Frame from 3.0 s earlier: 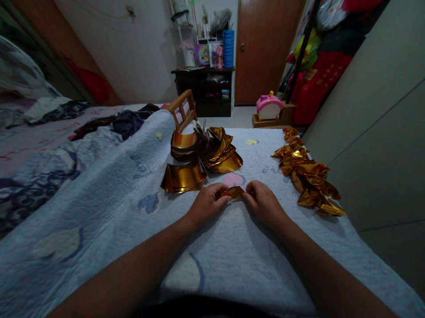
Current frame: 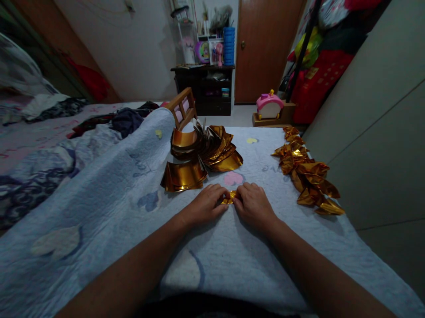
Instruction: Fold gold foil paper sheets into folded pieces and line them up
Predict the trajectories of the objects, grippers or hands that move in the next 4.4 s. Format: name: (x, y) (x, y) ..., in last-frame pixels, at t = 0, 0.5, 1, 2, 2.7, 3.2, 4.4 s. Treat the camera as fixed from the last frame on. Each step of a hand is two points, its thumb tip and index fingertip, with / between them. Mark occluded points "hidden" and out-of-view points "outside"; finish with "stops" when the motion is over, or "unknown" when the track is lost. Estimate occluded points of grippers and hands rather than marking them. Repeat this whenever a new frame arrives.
left hand: (226, 204)/(230, 201) (227, 201)/(229, 200) (228, 198)/(228, 199) (227, 200)/(230, 201) (227, 201)/(228, 201) (230, 198)/(232, 198) (227, 193)/(228, 198)
right hand: (234, 197)/(237, 199) (232, 197)/(237, 197) (233, 195)/(237, 192) (253, 198)/(248, 184) (243, 204)/(239, 198) (240, 197)/(237, 198) (247, 197)/(241, 194)

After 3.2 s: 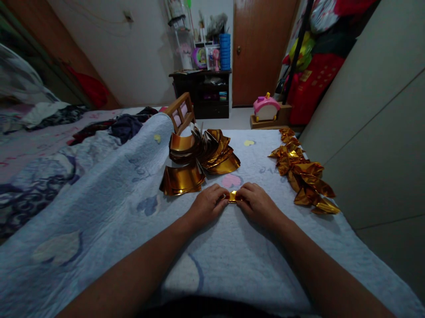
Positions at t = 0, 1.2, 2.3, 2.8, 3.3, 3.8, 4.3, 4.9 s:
left hand: (228, 200)/(230, 200) (225, 195)/(225, 201) (226, 200)/(231, 195) (223, 195)/(230, 192) (223, 194)/(229, 190) (224, 196)/(228, 194) (225, 197)/(228, 194) (224, 200)/(225, 198)
right hand: (238, 199)/(235, 200) (244, 199)/(238, 196) (247, 205)/(243, 196) (249, 203)/(245, 197) (247, 203)/(244, 197) (247, 203)/(246, 199) (247, 203)/(247, 200) (247, 203)/(247, 202)

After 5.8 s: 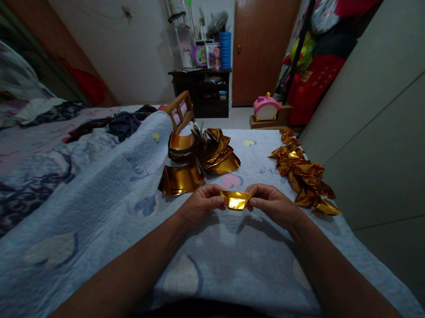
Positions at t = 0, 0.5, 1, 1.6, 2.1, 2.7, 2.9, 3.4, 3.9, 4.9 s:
small folded gold foil piece: (236, 201) (234, 202) (235, 203) (236, 202) (236, 201) (237, 200) (237, 198) (236, 197) (236, 197) (239, 190)
right hand: (249, 202)/(249, 204) (247, 204)/(247, 205) (246, 205)/(246, 204) (247, 203)/(243, 196) (247, 201)/(243, 197) (247, 198)/(247, 199) (246, 197)/(247, 198) (245, 200)/(246, 198) (247, 197)/(247, 198) (250, 186)/(250, 188)

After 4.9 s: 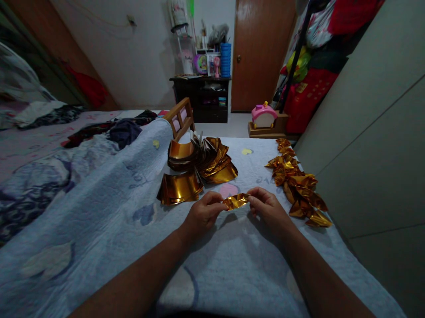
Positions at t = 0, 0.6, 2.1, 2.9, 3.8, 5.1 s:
small folded gold foil piece: (236, 201) (236, 201) (241, 190) (303, 181) stops
left hand: (222, 208)/(229, 210) (222, 208)/(229, 208) (218, 205)/(220, 187) (215, 203)/(221, 195) (199, 192)/(194, 180) (193, 185)/(192, 190)
right hand: (246, 198)/(247, 199) (247, 200)/(249, 199) (251, 197)/(250, 196) (263, 188)/(271, 172) (253, 196)/(251, 189) (250, 199)/(247, 192)

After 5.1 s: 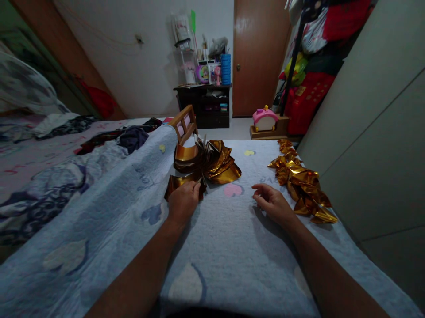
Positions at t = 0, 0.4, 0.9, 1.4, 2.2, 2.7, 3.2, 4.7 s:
gold foil sheet with white back: (184, 185) (200, 177) (251, 204) (246, 206) (229, 213) (227, 218) (230, 210) (232, 214)
left hand: (198, 185)/(197, 190) (204, 190)/(207, 191) (232, 224)/(239, 219) (237, 223)/(242, 211) (227, 203)/(224, 189) (222, 206)/(224, 190) (225, 204)/(229, 209) (224, 214)/(229, 205)
right hand: (254, 197)/(251, 190) (253, 196)/(250, 191) (254, 194)/(254, 185) (257, 195)/(253, 193) (241, 224)/(225, 198) (234, 252)/(222, 216) (241, 213)/(240, 222) (242, 212)/(239, 203)

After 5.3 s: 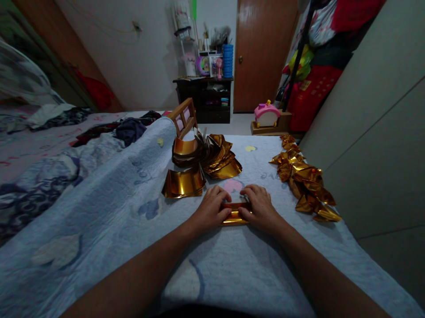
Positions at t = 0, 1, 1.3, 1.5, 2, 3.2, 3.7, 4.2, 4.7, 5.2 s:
left hand: (228, 209)/(231, 204) (231, 201)/(222, 195) (231, 198)/(223, 197) (230, 198)/(224, 197) (228, 199)/(224, 200) (225, 204)/(225, 206) (226, 204)/(225, 206) (226, 204)/(229, 203) (234, 218)/(232, 212) (234, 219)/(233, 210)
right hand: (242, 208)/(240, 196) (243, 202)/(245, 203) (243, 201)/(247, 204) (243, 201)/(247, 204) (245, 199)/(247, 203) (246, 203)/(244, 195) (247, 203)/(244, 194) (247, 203)/(244, 194) (247, 203)/(244, 201) (241, 209)/(238, 211)

